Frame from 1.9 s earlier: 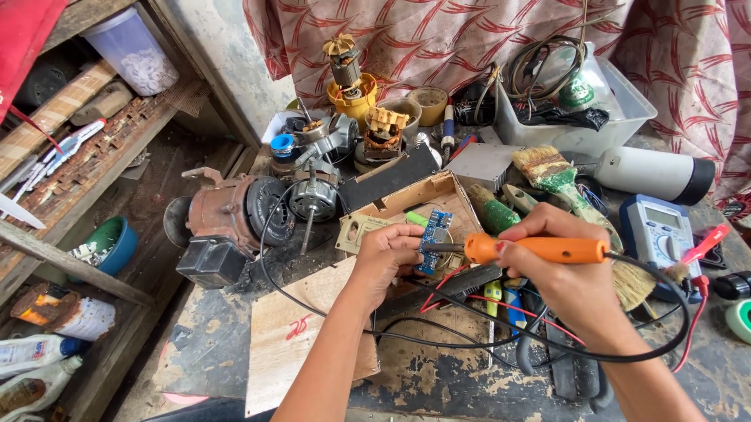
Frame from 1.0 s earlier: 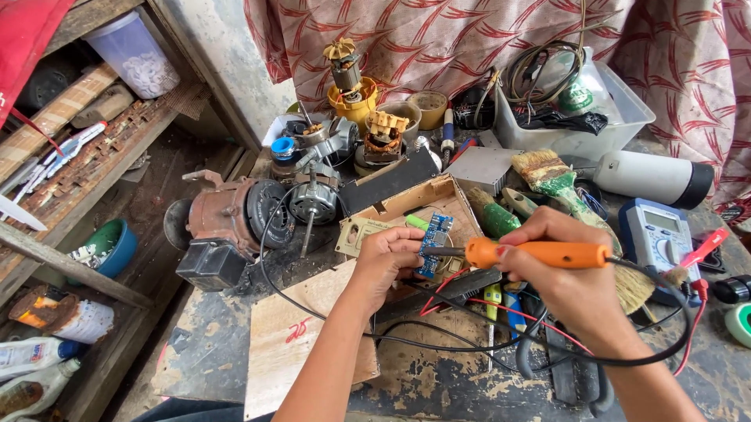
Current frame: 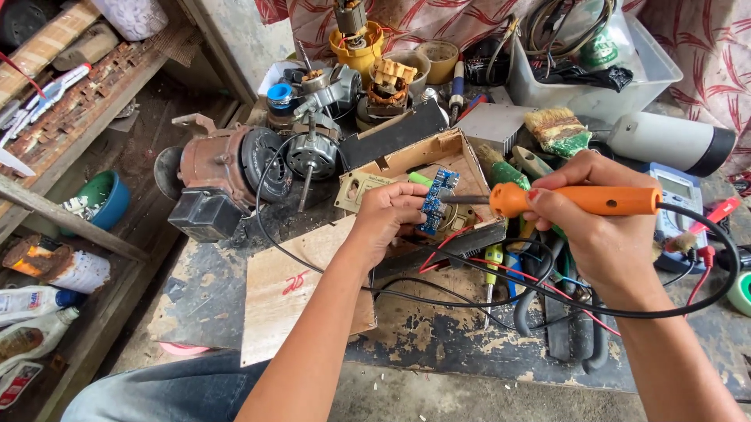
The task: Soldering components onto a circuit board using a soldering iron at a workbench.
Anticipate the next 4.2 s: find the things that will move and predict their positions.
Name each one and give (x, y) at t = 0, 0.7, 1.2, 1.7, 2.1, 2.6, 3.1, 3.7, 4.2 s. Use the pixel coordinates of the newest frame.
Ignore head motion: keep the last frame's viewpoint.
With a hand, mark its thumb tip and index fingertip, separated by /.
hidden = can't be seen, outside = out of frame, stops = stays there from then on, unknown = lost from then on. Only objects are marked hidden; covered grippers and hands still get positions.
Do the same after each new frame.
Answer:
orange soldering iron: (555, 200) (538, 205) (546, 205) (555, 204) (537, 208) (549, 205) (560, 202) (555, 200) (542, 206)
right hand: (533, 191)/(540, 196) (516, 200)/(520, 202) (520, 199)/(530, 202) (530, 201)/(538, 202) (513, 206)/(519, 207) (522, 200)/(534, 203) (536, 197)/(546, 203) (531, 195)/(539, 199) (516, 200)/(524, 203)

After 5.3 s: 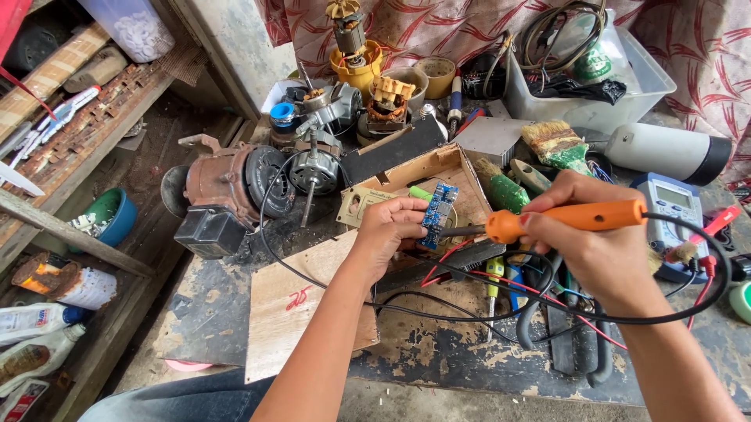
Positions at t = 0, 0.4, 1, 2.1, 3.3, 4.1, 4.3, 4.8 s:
orange soldering iron: (548, 220) (543, 221) (563, 209) (537, 222) (547, 214) (560, 213) (540, 222) (552, 216)
right hand: (525, 220)/(531, 219) (521, 219)/(529, 220) (541, 202)/(551, 208) (513, 219)/(523, 221) (523, 208)/(531, 209) (536, 206)/(547, 212) (514, 218)/(526, 221) (528, 216)/(537, 216)

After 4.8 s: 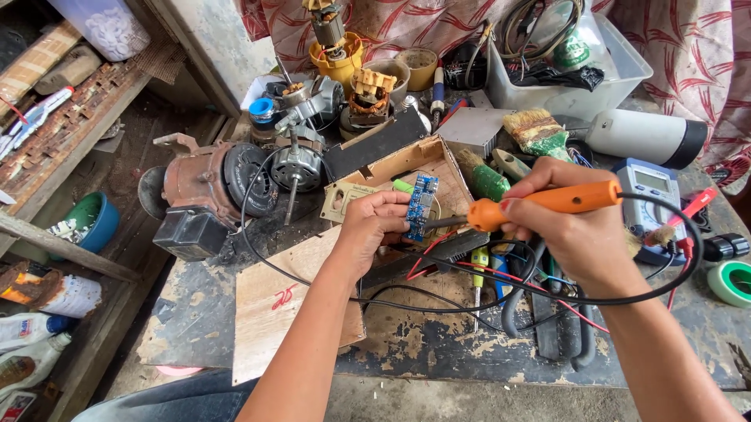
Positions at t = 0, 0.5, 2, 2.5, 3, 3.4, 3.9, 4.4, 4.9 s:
orange soldering iron: (528, 205) (537, 204) (530, 202) (515, 208) (514, 210) (512, 210) (514, 210) (520, 208) (530, 204)
right hand: (505, 206)/(513, 206) (513, 204)/(522, 204) (505, 198)/(517, 200) (490, 205)/(498, 207) (491, 207)/(499, 209) (491, 207)/(496, 207) (492, 208)/(498, 210) (499, 208)/(507, 208) (507, 205)/(515, 204)

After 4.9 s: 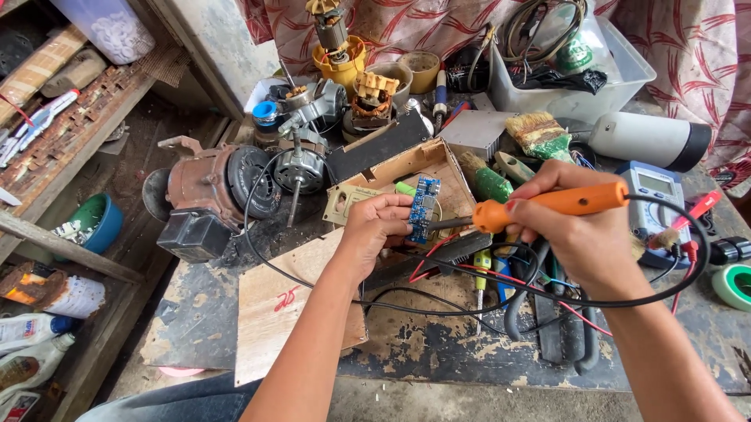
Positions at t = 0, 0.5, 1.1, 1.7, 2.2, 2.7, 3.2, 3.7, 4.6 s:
orange soldering iron: (533, 206) (535, 205) (524, 205) (542, 202) (547, 199) stops
right hand: (510, 207)/(518, 206) (510, 204)/(523, 204) (503, 198)/(515, 201) (520, 199)/(524, 199) (522, 193)/(533, 196) (524, 190)/(534, 194) (529, 183)/(542, 190) stops

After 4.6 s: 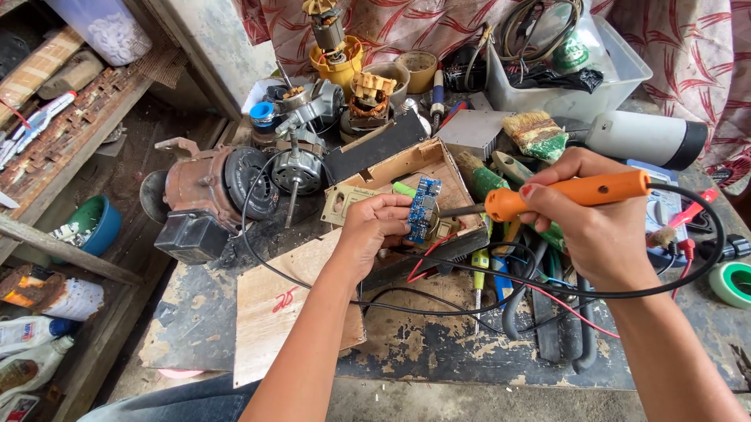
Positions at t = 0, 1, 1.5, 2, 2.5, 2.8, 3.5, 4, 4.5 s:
orange soldering iron: (549, 197) (546, 196) (545, 198) (545, 199) (538, 201) (515, 208) (534, 203) (533, 205) (523, 205)
right hand: (523, 188)/(536, 190) (521, 189)/(536, 191) (521, 195)/(532, 195) (519, 196)/(531, 199) (516, 201)/(526, 200) (492, 205)/(500, 206) (512, 202)/(522, 202) (510, 205)/(519, 203) (502, 199)/(512, 204)

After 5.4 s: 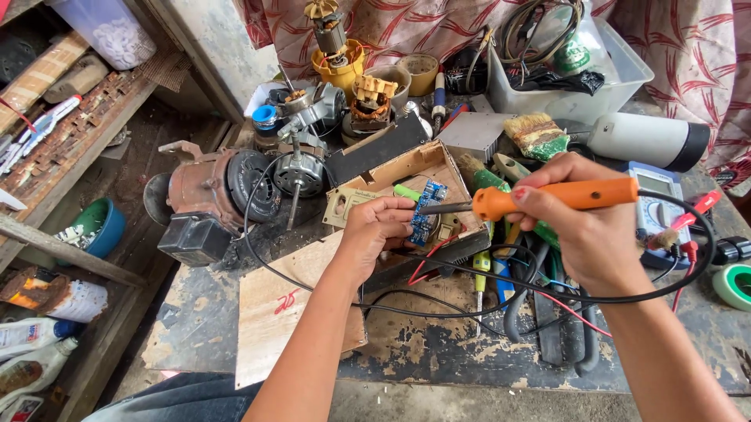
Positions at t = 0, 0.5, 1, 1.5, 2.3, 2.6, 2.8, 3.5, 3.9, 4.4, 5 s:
orange soldering iron: (536, 198) (534, 199) (542, 196) (545, 194) (546, 195) (534, 201) (554, 195) (535, 198) (550, 193) (548, 196) (544, 197)
right hand: (516, 192)/(527, 193) (514, 192)/(523, 195) (522, 187)/(533, 190) (522, 186)/(538, 190) (524, 183)/(535, 186) (514, 194)/(522, 198) (532, 184)/(545, 189) (515, 189)/(525, 192) (529, 186)/(543, 189) (526, 190)/(538, 192) (521, 189)/(534, 192)

